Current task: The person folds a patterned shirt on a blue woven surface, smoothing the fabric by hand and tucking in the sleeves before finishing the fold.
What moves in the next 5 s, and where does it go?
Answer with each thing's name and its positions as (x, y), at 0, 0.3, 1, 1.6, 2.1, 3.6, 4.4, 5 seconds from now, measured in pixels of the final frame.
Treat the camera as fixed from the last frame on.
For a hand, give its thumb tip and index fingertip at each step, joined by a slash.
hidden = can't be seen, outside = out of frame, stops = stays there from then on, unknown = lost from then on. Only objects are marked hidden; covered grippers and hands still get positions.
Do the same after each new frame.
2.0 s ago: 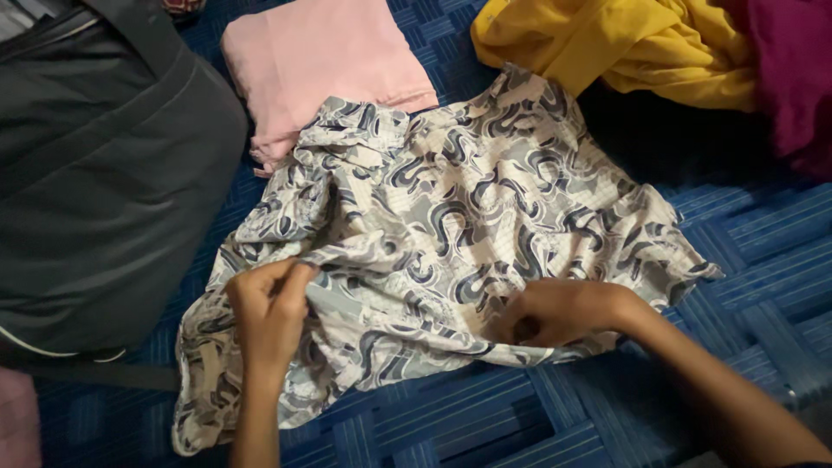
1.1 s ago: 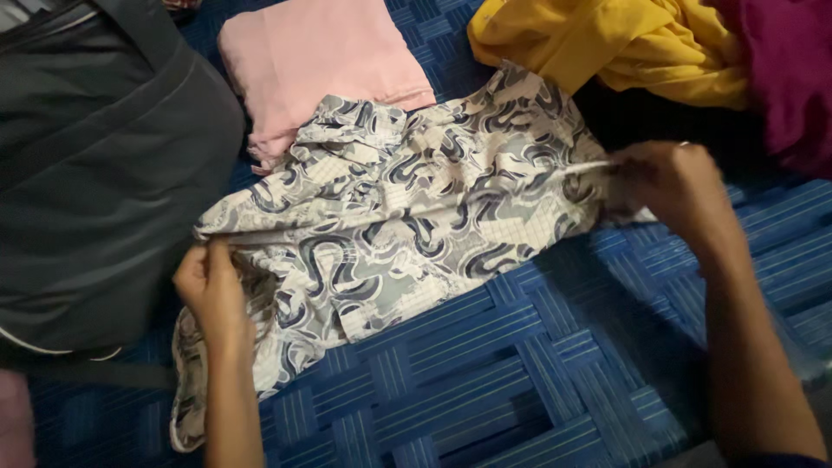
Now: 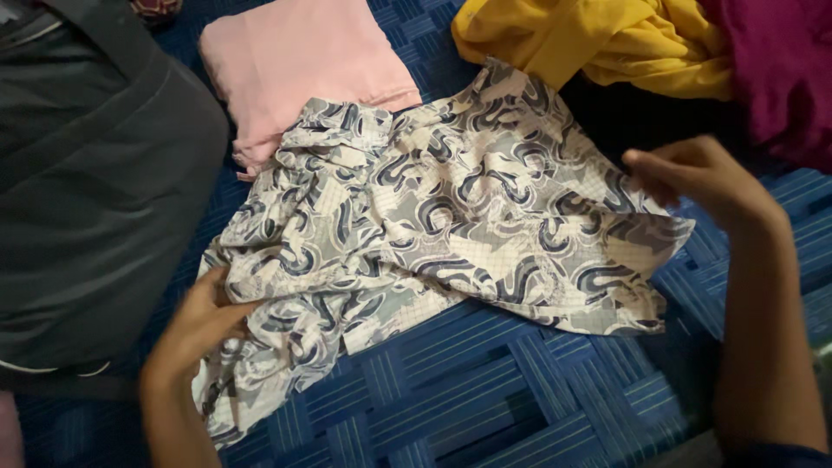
grey and white patterned shirt: (419, 227) (423, 224) (421, 228) (403, 234) (403, 234) (392, 220) (394, 223) (384, 226)
left hand: (263, 301)/(246, 270) (196, 263)/(184, 253) (414, 269)/(405, 252) (330, 242)/(330, 238) (366, 260)/(332, 240) (205, 296)/(196, 319) (195, 307)/(198, 306) (259, 397)/(259, 326)
right hand: (629, 171)/(636, 199) (616, 217)/(617, 196) (565, 211)/(558, 199) (489, 303)/(486, 274) (561, 221)/(568, 200) (624, 144)/(619, 142) (605, 153)/(611, 159) (616, 223)/(607, 225)

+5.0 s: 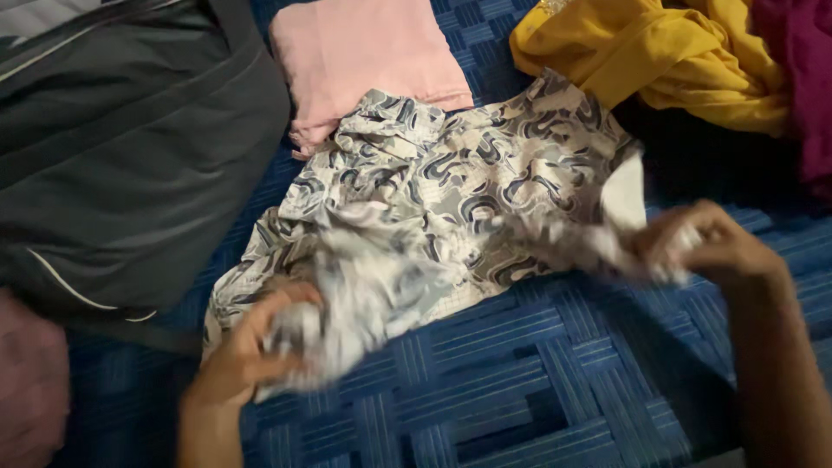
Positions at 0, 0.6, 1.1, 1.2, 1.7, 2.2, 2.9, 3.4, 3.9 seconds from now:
grey and white patterned shirt: (439, 218) (445, 253) (412, 122) (430, 176) (454, 247) (457, 226) (450, 227) (446, 225) (441, 226)
left hand: (307, 363)/(310, 298) (301, 318)/(312, 302) (168, 190)/(157, 173) (202, 256)/(196, 241) (265, 453)/(254, 454) (233, 336)/(245, 326) (242, 297)/(235, 299) (327, 215)/(310, 226) (155, 198)/(154, 185)
right hand: (666, 241)/(656, 244) (656, 242)/(650, 241) (772, 131)/(762, 129) (769, 179)/(756, 180) (741, 219)/(734, 228) (715, 164)/(705, 168) (605, 181)/(604, 144) (406, 347)/(373, 308) (410, 349)/(377, 313)

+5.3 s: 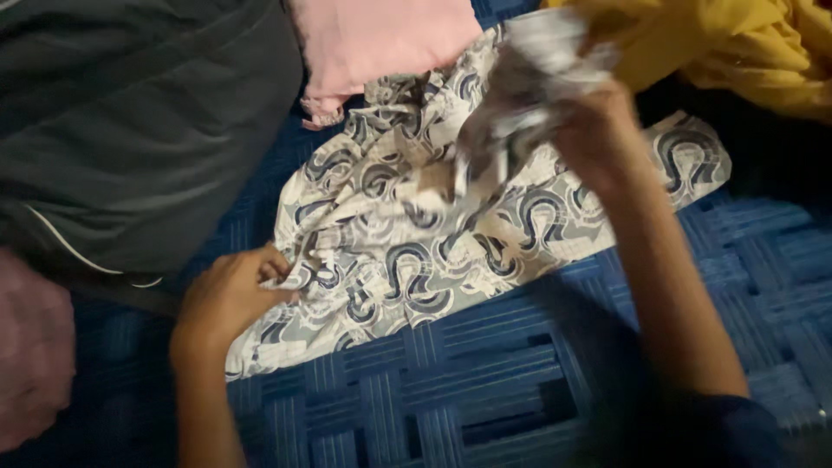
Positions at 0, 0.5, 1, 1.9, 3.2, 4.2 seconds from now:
left hand: (297, 300)/(281, 273) (269, 288)/(262, 280) (253, 303)/(262, 285) (253, 299)/(261, 273) (384, 285)/(367, 238) (348, 326)/(317, 268)
right hand: (562, 83)/(545, 63) (792, 55)/(732, 58) (655, 147)/(645, 124) (624, 140)/(635, 123) (628, 171)/(669, 118) (622, 172)/(640, 193)

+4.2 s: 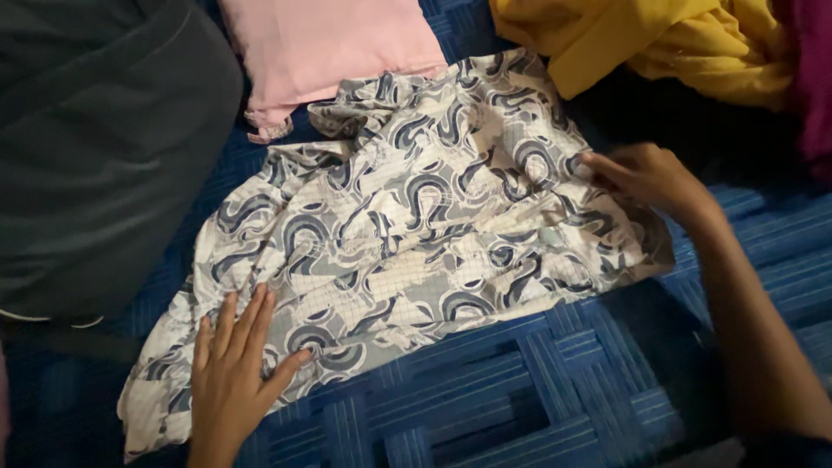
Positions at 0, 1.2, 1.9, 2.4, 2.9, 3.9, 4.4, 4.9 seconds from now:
grey and white patterned shirt: (410, 231) (409, 239) (407, 244) (402, 250) (394, 253) (398, 252) stops
left hand: (306, 355)/(267, 297) (308, 357)/(269, 300) (307, 358)/(270, 300) (371, 340)/(352, 268) (333, 225)/(324, 191) (233, 165)/(224, 129) (257, 174)/(256, 140) (186, 180)/(191, 160)
right hand: (584, 168)/(604, 187) (565, 150)/(570, 136) (619, 142)/(621, 127) (453, 252)/(440, 186) (430, 220)/(418, 162) (417, 183)/(399, 136) (462, 129)/(444, 94) (462, 112)/(457, 80)

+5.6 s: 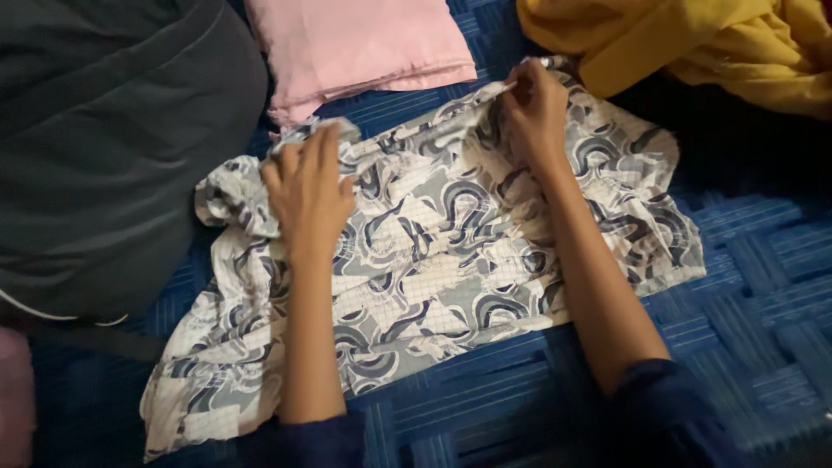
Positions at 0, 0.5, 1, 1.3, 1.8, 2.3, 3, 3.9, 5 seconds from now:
grey and white patterned shirt: (429, 250) (427, 248) (430, 241) (429, 233) (424, 236) (424, 232) (421, 235) (416, 271) (415, 287)
left hand: (358, 176)/(339, 124) (244, 167)/(239, 158) (206, 169)/(213, 174) (163, 197)/(162, 198) (301, 168)/(295, 138) (275, 145)/(253, 123) (254, 143)/(245, 137) (238, 203)/(238, 197) (365, 246)/(364, 215)
right hand: (507, 90)/(514, 80) (562, 82)/(557, 50) (548, 62)/(552, 52) (575, 23)/(572, 15) (563, 63)/(561, 44) (581, 53)/(585, 32) (560, 60)/(568, 57) (633, 160)/(644, 149) (534, 168)/(529, 129)

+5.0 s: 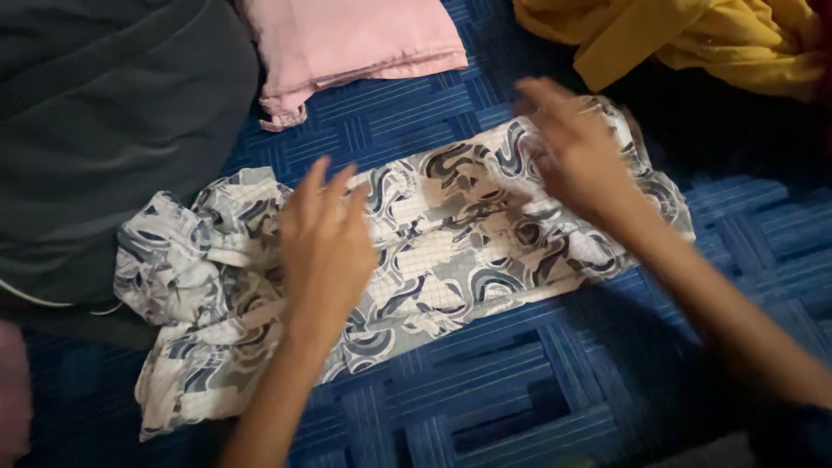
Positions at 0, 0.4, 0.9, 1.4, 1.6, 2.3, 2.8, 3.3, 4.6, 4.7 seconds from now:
grey and white patterned shirt: (410, 260) (427, 249) (427, 243) (421, 243) (431, 233) (398, 245) (400, 242) (405, 239) (414, 240) (413, 239)
left hand: (361, 219)/(360, 189) (436, 202)/(424, 163) (405, 203)/(391, 163) (187, 263)/(137, 199) (63, 266)/(30, 243) (418, 253)/(452, 260) (239, 212)/(237, 185) (251, 216)/(218, 199) (336, 200)/(328, 203) (295, 185)/(281, 164)
right hand: (526, 143)/(521, 105) (454, 209)/(451, 159) (488, 180)/(490, 130) (403, 207)/(424, 182) (347, 244)/(339, 194) (391, 255)/(348, 192) (527, 39)/(520, 19) (649, 53)/(658, 16) (680, 47)/(682, 26) (659, 42)/(660, 24)

